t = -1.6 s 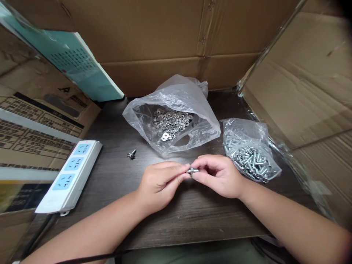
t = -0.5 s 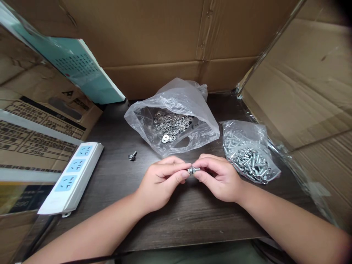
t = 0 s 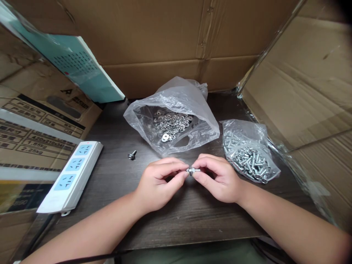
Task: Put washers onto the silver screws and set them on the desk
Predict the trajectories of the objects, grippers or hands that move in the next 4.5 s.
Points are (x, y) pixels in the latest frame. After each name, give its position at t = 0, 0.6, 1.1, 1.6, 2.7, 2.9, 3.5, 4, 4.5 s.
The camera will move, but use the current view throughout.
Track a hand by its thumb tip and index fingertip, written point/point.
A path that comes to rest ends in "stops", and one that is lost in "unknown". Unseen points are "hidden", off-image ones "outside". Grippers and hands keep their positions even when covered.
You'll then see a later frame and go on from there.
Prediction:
right hand: (195, 174)/(193, 174) (195, 175)/(193, 177) (195, 176)/(192, 176) (194, 176)/(192, 176) (194, 177)/(191, 177) (193, 180)/(190, 172) (194, 180)/(192, 172) (192, 183)/(191, 174) (191, 171)/(196, 184)

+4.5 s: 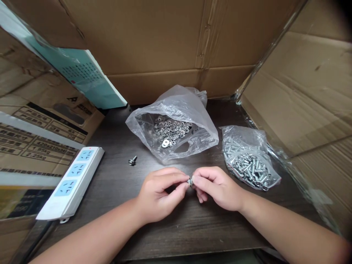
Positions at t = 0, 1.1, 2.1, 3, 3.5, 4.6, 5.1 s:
silver screw with washer and nut: (191, 181) (194, 184) (192, 186) (177, 175) (122, 160) (124, 163) (124, 163)
left hand: (187, 185)/(192, 182) (187, 189)/(195, 188) (186, 191)/(196, 188) (177, 183)/(180, 175) (125, 160)/(122, 159) (121, 159)/(119, 154) (124, 162)/(125, 160)
right hand: (191, 178)/(197, 191) (197, 190)/(195, 188) (193, 185)/(193, 190) (190, 173)/(189, 176) (195, 172)/(191, 174) (249, 170)/(245, 175) (247, 170)/(246, 175)

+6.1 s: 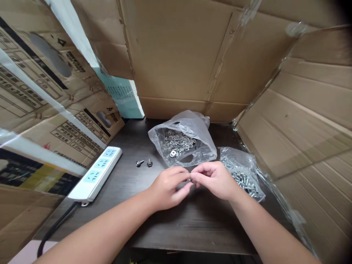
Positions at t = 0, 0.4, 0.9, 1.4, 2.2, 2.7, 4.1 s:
silver screw: (190, 180) (173, 167) (173, 162) (175, 163) (172, 156) (169, 150) (191, 175)
flat metal washer: hidden hidden hidden hidden (174, 154) (167, 150) (190, 174)
left hand: (189, 185)/(193, 183) (176, 166)/(179, 165) (175, 165)/(176, 163) (175, 166)/(178, 164) (172, 158)/(174, 156) (169, 152)/(169, 149) (190, 178)/(192, 174)
right hand: (191, 176)/(191, 180) (177, 151)/(177, 156) (174, 159)/(175, 159) unknown

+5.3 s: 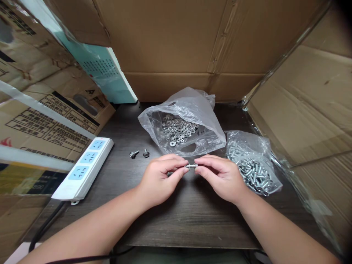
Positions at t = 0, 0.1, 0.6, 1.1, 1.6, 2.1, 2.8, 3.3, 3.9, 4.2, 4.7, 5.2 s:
left hand: (187, 169)/(191, 166) (187, 169)/(191, 166) (185, 171)/(192, 167) (186, 170)/(192, 168) (188, 170)/(192, 169) (189, 171)/(192, 169) (189, 173)/(193, 171) stops
right hand: (197, 169)/(192, 164) (197, 169)/(192, 164) (196, 162)/(195, 174) (204, 162)/(195, 162) (197, 172)/(193, 168) (197, 177)/(194, 167) (198, 173)/(198, 179) (198, 172)/(199, 180) (198, 171)/(199, 182) (197, 178)/(196, 169) (198, 174)/(197, 174) (197, 176)/(196, 174)

